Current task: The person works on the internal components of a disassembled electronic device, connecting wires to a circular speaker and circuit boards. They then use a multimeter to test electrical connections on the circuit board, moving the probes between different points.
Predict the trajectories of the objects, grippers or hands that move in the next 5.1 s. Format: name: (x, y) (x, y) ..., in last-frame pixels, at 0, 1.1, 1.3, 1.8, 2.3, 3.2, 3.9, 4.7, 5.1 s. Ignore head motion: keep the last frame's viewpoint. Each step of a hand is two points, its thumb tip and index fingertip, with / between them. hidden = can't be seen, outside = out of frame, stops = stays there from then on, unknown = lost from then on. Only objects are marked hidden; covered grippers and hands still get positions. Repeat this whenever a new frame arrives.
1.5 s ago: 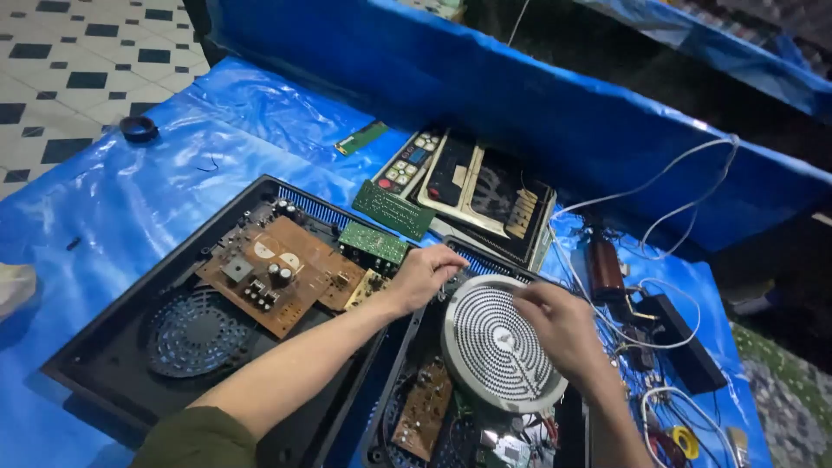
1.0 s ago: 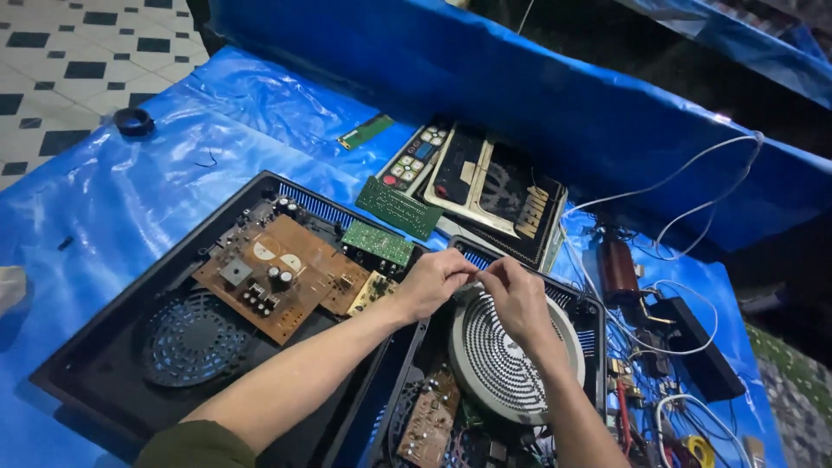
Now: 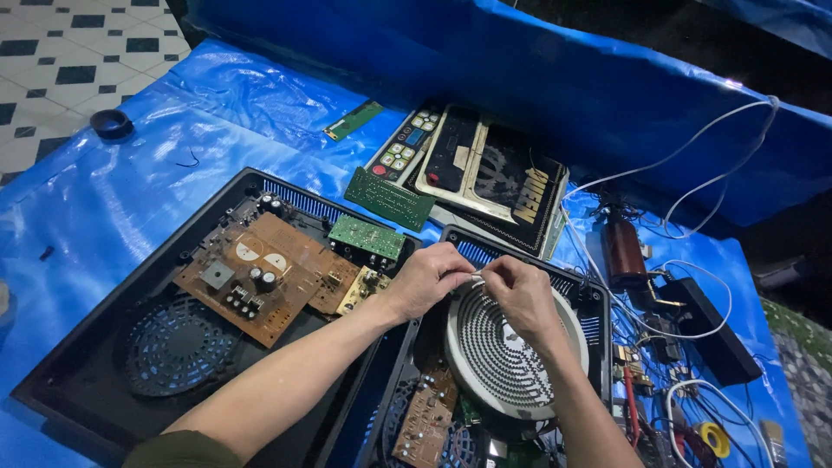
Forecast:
small metal screw: (476, 273) (472, 262) (473, 262) (474, 254) (470, 250) hidden hidden hidden hidden
left hand: (471, 275)/(473, 274) (464, 264)/(464, 258) (465, 266)/(465, 260) (463, 267)/(462, 264) (460, 266)/(460, 259) (450, 274)/(456, 277) stops
right hand: (484, 277)/(479, 276) (499, 263)/(494, 278) (497, 262)/(492, 276) (463, 278)/(466, 270) (477, 298)/(466, 284) (465, 278)/(459, 274) (451, 288)/(465, 275) (474, 276)/(478, 272) (471, 278)/(474, 276)

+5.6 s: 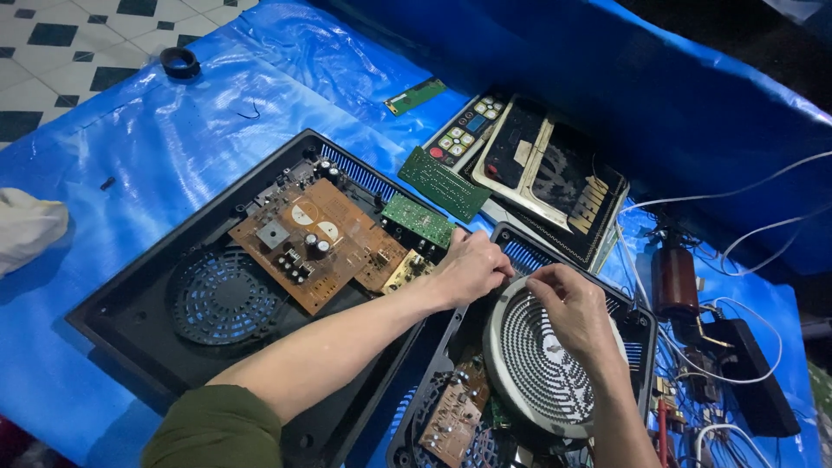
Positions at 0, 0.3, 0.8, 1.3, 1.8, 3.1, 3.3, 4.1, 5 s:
left hand: (501, 275)/(506, 280) (500, 277)/(508, 279) (511, 266)/(512, 267) (515, 272)/(516, 269) (506, 273)/(511, 267) (503, 274)/(516, 273) (515, 279)/(522, 277) (534, 282)/(532, 279) (539, 303)/(533, 297)
right hand: (529, 285)/(528, 281) (530, 283)/(527, 278) (510, 279)/(518, 281) (523, 271)/(524, 279) (636, 378)/(647, 355) (614, 439)/(619, 434) (611, 440)/(617, 436) (563, 307)/(564, 301) (545, 306)/(542, 302)

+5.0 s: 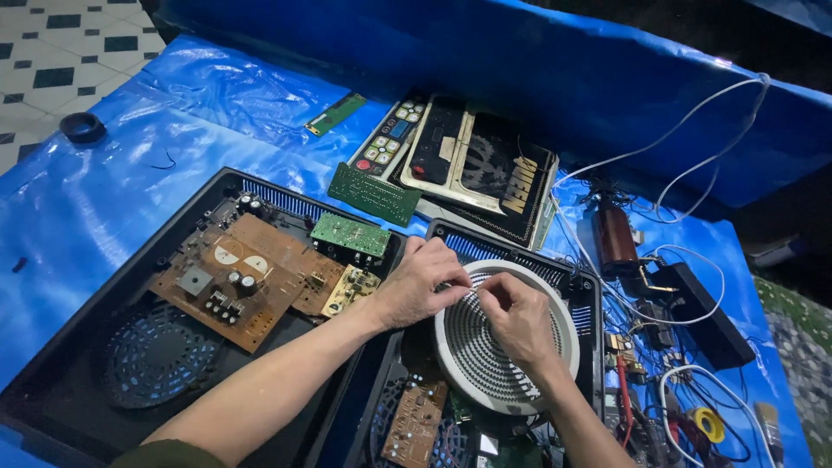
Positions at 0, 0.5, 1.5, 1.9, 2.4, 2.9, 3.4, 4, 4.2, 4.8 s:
left hand: (470, 292)/(462, 287) (467, 289)/(463, 283) (440, 266)/(441, 263) (461, 272)/(446, 268) (451, 268)/(443, 272) (452, 276)/(450, 267) (445, 283)/(446, 272) (442, 279)/(445, 278) (436, 278)/(445, 276) (447, 279)/(439, 270)
right hand: (480, 293)/(478, 290) (477, 289)/(477, 287) (527, 296)/(524, 293) (757, 415)/(746, 414) (654, 394)/(648, 398) (629, 389)/(624, 392) (619, 382)/(615, 386) (614, 385)/(613, 386) stops

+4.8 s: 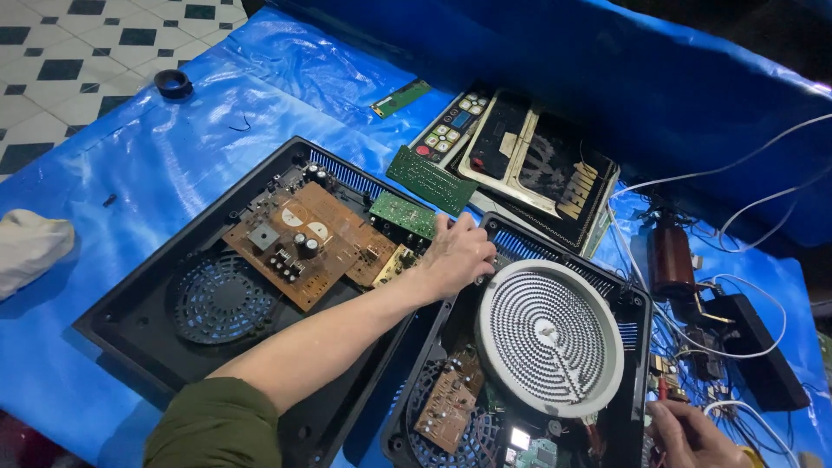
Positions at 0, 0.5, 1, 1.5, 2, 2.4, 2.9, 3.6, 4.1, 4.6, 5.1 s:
left hand: (495, 272)/(488, 261) (492, 269)/(486, 269) (487, 266)/(479, 285) (489, 265)/(492, 275) (495, 263)/(497, 271) (458, 255)/(466, 279) (476, 318)/(479, 343) (475, 317)/(483, 327) (476, 318)/(485, 326) (455, 252)/(467, 265) (463, 286)/(477, 277)
right hand: (652, 403)/(651, 404) (649, 400)/(646, 404) (640, 402)/(640, 402) (640, 399)/(640, 402) (634, 401)/(633, 401) (585, 382)/(593, 367) (565, 380)/(567, 373) (563, 381)/(567, 373) (551, 394)/(560, 377) (552, 394)/(558, 382) (558, 391)/(562, 382)

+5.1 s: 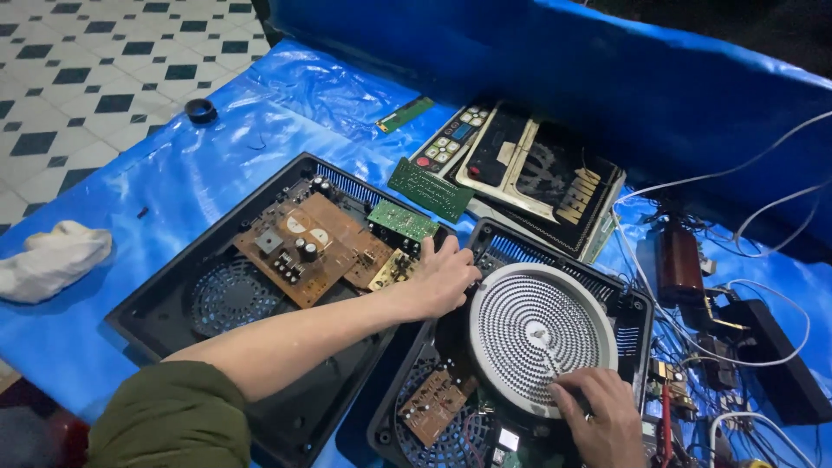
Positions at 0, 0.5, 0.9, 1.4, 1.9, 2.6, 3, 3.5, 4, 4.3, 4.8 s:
left hand: (458, 289)/(473, 280) (459, 292)/(477, 280) (453, 274)/(476, 281) (481, 291)/(468, 291) (469, 303)/(473, 289) (491, 289)/(471, 292) (489, 291)/(484, 317) (479, 295)/(479, 316) (477, 291)/(472, 302) (477, 292)/(473, 304) (477, 294)/(465, 298)
right hand: (551, 392)/(556, 384) (555, 388)/(559, 384) (555, 388)/(560, 384) (554, 391)/(559, 384) (532, 421)/(558, 411) (534, 420)/(558, 405) (533, 420)/(557, 405) (530, 311)/(533, 307) (463, 267)/(470, 270) (469, 266)/(471, 270) (470, 263)/(469, 271)

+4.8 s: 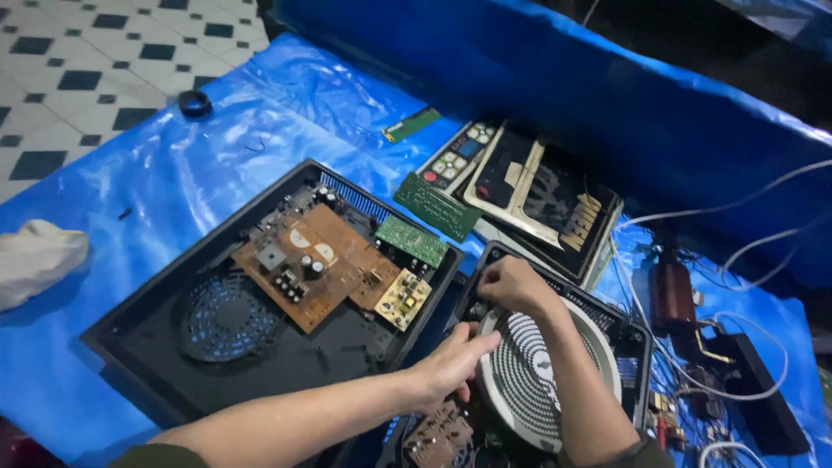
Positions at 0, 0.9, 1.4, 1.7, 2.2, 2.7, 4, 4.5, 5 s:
left hand: (496, 331)/(476, 329) (477, 366)/(479, 337) (469, 371)/(469, 326) (472, 374)/(468, 322) (464, 376)/(474, 331) (461, 377)/(471, 338) (463, 361)/(469, 337) (485, 351)/(475, 338) (484, 357)/(477, 338)
right hand: (483, 293)/(481, 300) (475, 293)/(497, 311) (478, 297)/(483, 308) (476, 298)/(479, 306) (475, 293)/(482, 303) (476, 294)/(479, 304) (473, 297)/(501, 315) stops

